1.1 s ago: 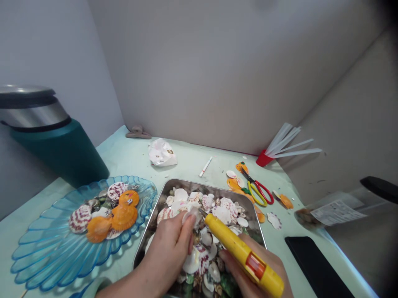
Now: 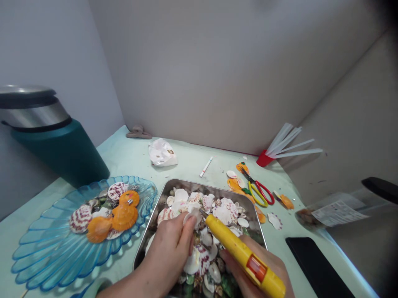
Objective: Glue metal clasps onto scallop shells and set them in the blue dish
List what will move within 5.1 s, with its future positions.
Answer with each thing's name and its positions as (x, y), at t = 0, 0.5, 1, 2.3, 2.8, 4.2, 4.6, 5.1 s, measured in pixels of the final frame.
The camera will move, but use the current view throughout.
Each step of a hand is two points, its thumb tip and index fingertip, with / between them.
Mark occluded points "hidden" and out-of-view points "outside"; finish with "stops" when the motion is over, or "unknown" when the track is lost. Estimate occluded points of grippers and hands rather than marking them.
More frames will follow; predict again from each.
yellow hot glue gun: (243, 253) (242, 257) (242, 256) (242, 254) (247, 249) (213, 270) stops
white scallop shell with metal clasp: (193, 218) (194, 218) (194, 218) (194, 218) (190, 213) (193, 218) (197, 225) (199, 227)
left hand: (195, 215)/(191, 250) (196, 219)/(192, 252) (196, 220)/(191, 253) (198, 215)/(189, 253) (195, 212)/(188, 246) (198, 215)/(191, 253) (202, 220)/(191, 262) (206, 223)/(195, 264)
right hand: (226, 254)/(234, 268) (226, 259)/(235, 271) (227, 261)/(234, 271) (228, 255)/(236, 268) (240, 252)/(244, 252) (228, 210)/(219, 209) (216, 219)/(214, 221) (215, 218)/(213, 221)

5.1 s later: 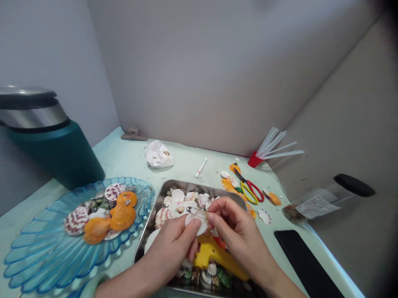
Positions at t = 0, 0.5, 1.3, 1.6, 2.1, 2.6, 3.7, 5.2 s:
yellow hot glue gun: (213, 253) (213, 253) (213, 253) (213, 253) (213, 253) (210, 250) (228, 239) (228, 238)
white scallop shell with metal clasp: (197, 223) (195, 222) (196, 223) (196, 224) (196, 223) (186, 212) stops
left hand: (203, 218)/(194, 256) (200, 217)/(191, 254) (203, 219)/(195, 256) (202, 222)/(196, 254) (202, 221)/(195, 253) (195, 208)/(186, 241) (193, 211)/(187, 240) (192, 210)/(184, 241)
right hand: (211, 213)/(209, 216) (213, 213)/(208, 209) (211, 220)/(205, 220) (212, 222)/(206, 223) (212, 220)/(209, 220) (219, 267)/(214, 241) (213, 254)/(212, 253) (215, 249)/(213, 250)

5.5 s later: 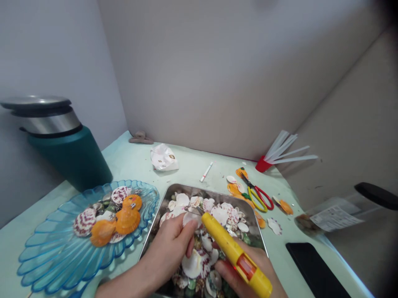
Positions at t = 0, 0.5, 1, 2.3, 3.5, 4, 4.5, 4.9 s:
yellow hot glue gun: (234, 250) (234, 255) (230, 258) (231, 252) (230, 257) (229, 260) stops
right hand: (219, 262)/(217, 260) (218, 266)/(216, 262) (215, 269)/(216, 266) (217, 261)/(218, 262) (217, 266)/(217, 264) (214, 269)/(215, 266) stops

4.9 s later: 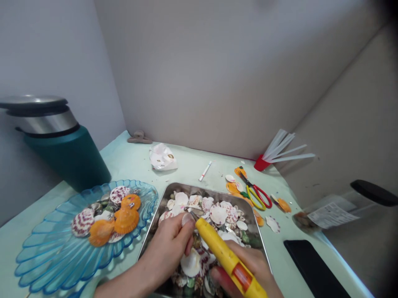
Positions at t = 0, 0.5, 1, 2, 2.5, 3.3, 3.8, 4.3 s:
yellow hot glue gun: (228, 258) (230, 252) (232, 252) (221, 245) (213, 253) stops
white scallop shell with metal clasp: (188, 219) (189, 216) (190, 218) (193, 221) (197, 228) (197, 236) (198, 246) (196, 241)
left hand: (195, 217)/(187, 249) (195, 213)/(188, 244) (197, 217)/(187, 251) (201, 219)/(191, 252) (206, 224)/(195, 261) (211, 235)/(200, 258) (209, 234)/(200, 274) (206, 229)/(197, 270)
right hand: (212, 269)/(213, 264) (216, 261)/(217, 263) (216, 263)/(216, 261) (232, 258)/(227, 235) (216, 225)/(211, 227) (214, 238)/(225, 259) (213, 242)/(228, 262) (210, 236)/(221, 260)

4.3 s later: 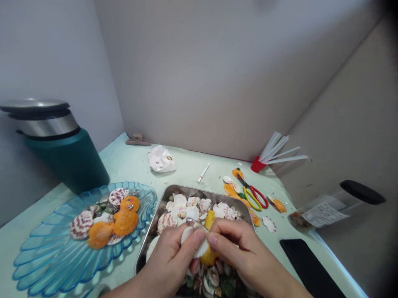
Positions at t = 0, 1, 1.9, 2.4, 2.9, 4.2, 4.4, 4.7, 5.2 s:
white scallop shell with metal clasp: (195, 240) (194, 238) (193, 231) (195, 233) (194, 235) (195, 238) (195, 237) (196, 233) (198, 237)
left hand: (204, 228)/(196, 269) (203, 239)/(200, 251) (202, 223)/(196, 248) (199, 221)/(195, 260) (200, 220)/(194, 258) (202, 223)/(195, 262) (201, 223)/(195, 262) (199, 220)/(195, 264) (206, 227)/(197, 268)
right hand: (208, 235)/(219, 257) (207, 229)/(200, 228) (209, 228)/(203, 220) (208, 229)/(200, 223) (207, 231)/(198, 228) (208, 233)/(197, 229) (208, 232)/(198, 229) (210, 230)/(203, 223) (211, 226)/(204, 227)

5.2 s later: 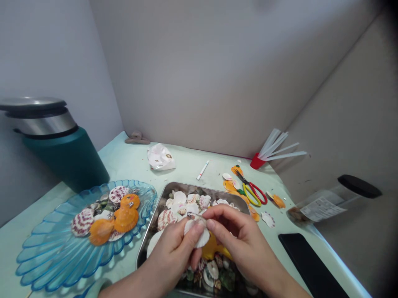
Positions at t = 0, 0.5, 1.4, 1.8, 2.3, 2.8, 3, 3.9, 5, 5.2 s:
white scallop shell with metal clasp: (197, 232) (197, 236) (198, 243) (198, 244) (197, 238) (196, 238) (197, 239) (196, 231) stops
left hand: (205, 222)/(196, 261) (204, 226)/(195, 265) (209, 229)/(198, 274) (205, 225)/(200, 272) (202, 223)/(196, 269) (204, 221)/(196, 271) (204, 222)/(197, 274) (205, 222)/(194, 268) (200, 220)/(194, 261) (199, 221)/(194, 258)
right hand: (209, 221)/(203, 222) (208, 225)/(206, 228) (208, 227)/(203, 234) (207, 224)/(210, 238) (210, 217)/(208, 231) (208, 226)/(200, 226) (208, 228)/(199, 226) (211, 225)/(202, 220) (207, 225)/(195, 221) (207, 226)/(195, 222)

